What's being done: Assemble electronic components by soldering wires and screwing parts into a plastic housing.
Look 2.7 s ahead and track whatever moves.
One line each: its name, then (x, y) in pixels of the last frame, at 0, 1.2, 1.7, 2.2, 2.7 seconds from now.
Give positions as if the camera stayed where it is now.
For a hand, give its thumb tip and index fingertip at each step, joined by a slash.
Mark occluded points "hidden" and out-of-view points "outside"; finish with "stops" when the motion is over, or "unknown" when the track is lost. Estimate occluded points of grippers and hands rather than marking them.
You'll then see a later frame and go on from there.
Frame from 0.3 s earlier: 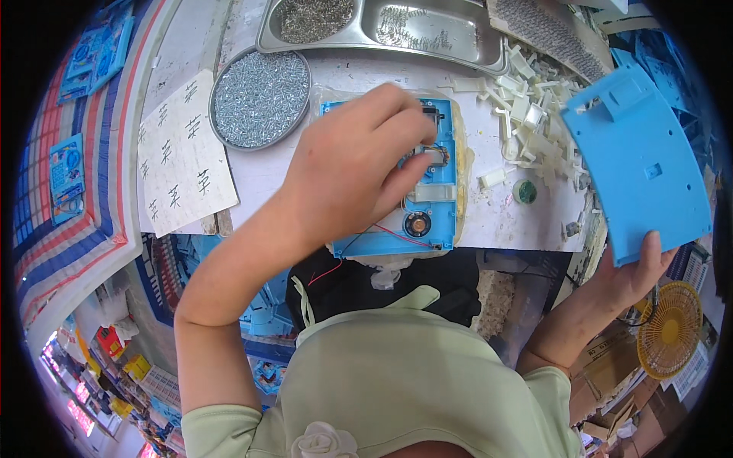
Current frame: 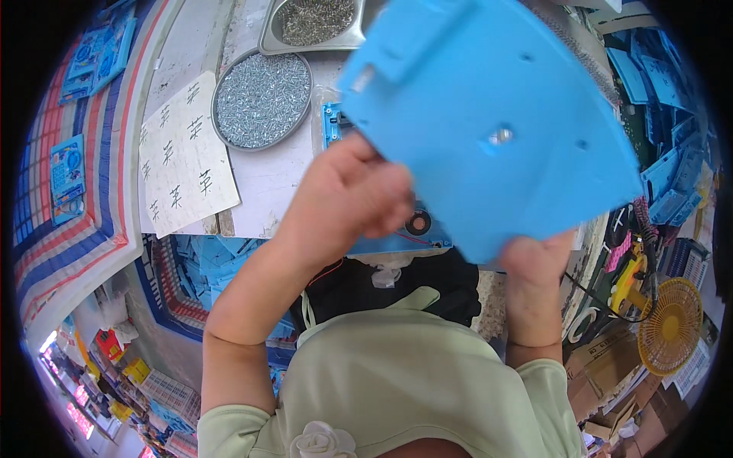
blue plastic back cover: (487, 126) (308, 76) (402, 86) (397, 168) (388, 172)
left hand: (411, 174)/(422, 149) (273, 148)/(283, 118) (361, 139)/(294, 45) (360, 193)/(328, 124) (353, 208)/(322, 152)
right hand: (491, 246)/(521, 153) (508, 136)/(513, 98) (491, 151)/(519, 75) (446, 204)/(449, 153) (436, 208)/(425, 161)

